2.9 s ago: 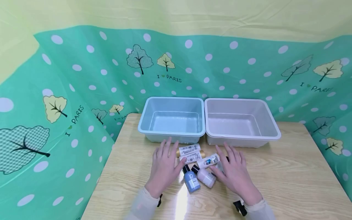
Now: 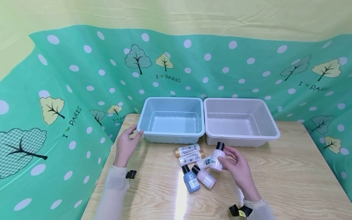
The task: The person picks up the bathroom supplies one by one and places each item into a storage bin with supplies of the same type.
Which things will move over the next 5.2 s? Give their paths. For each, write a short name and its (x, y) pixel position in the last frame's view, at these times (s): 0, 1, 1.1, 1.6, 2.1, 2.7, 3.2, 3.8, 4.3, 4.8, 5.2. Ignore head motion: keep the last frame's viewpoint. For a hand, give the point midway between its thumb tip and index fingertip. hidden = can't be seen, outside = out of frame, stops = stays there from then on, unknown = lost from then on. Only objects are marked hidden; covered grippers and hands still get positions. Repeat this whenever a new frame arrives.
pale pink bottle with black cap: (218, 158) (190, 108) (186, 103) (174, 102) (178, 118) (168, 123) stops
right hand: (221, 153) (192, 102) (187, 98) (171, 98) (174, 112) (169, 105) (188, 121) (207, 159) (206, 170) (204, 174) (203, 176)

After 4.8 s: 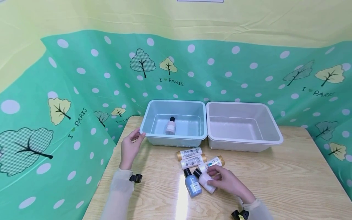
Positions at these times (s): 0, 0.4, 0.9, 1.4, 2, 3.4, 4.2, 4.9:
pale pink bottle with black cap: (206, 181) (205, 181) (205, 181) (206, 182) (208, 178) (193, 122) (178, 104) (176, 118)
right hand: (206, 178) (205, 179) (206, 179) (207, 179) (209, 175) (196, 121) (177, 103) (174, 117)

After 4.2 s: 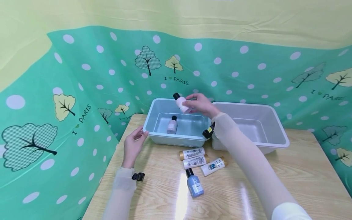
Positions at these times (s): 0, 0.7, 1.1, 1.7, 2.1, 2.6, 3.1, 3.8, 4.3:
pale pink bottle with black cap: (183, 104) (180, 118) (182, 126) (188, 128) stops
right hand: (182, 102) (178, 116) (181, 119) (181, 108) (189, 115) (199, 142) (200, 159) (198, 177) (196, 182)

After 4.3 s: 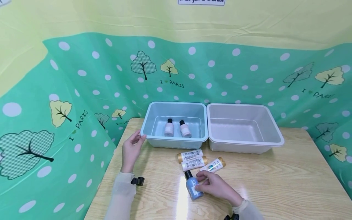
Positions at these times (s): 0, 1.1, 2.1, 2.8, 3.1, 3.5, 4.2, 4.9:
blue bottle with black cap: (193, 186) (193, 186) (196, 182) (197, 167) (195, 150) (190, 127) (178, 109) (180, 122)
right hand: (195, 183) (191, 185) (196, 181) (198, 165) (196, 149) (192, 126) (175, 107) (177, 121)

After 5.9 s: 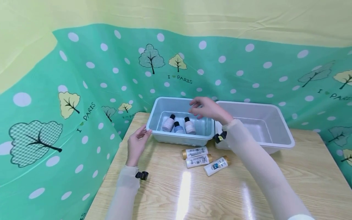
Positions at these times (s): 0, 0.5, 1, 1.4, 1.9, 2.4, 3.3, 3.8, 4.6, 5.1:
left hand: (145, 128) (146, 128) (145, 128) (145, 131) (156, 148) (168, 158) (176, 156) (180, 158) (186, 162) (188, 163)
right hand: (187, 108) (201, 122) (209, 143) (212, 153) (215, 161) (221, 164) (283, 141) (296, 139) stops

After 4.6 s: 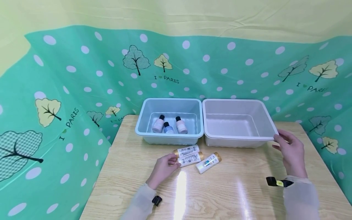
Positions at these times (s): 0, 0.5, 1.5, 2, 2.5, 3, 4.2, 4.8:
white shampoo bottle with gold cap: (190, 159) (191, 160) (191, 160) (190, 158) (195, 154) (205, 131) (240, 109) (231, 119)
left hand: (177, 162) (179, 163) (180, 163) (177, 161) (180, 156) (188, 132) (233, 104) (228, 108)

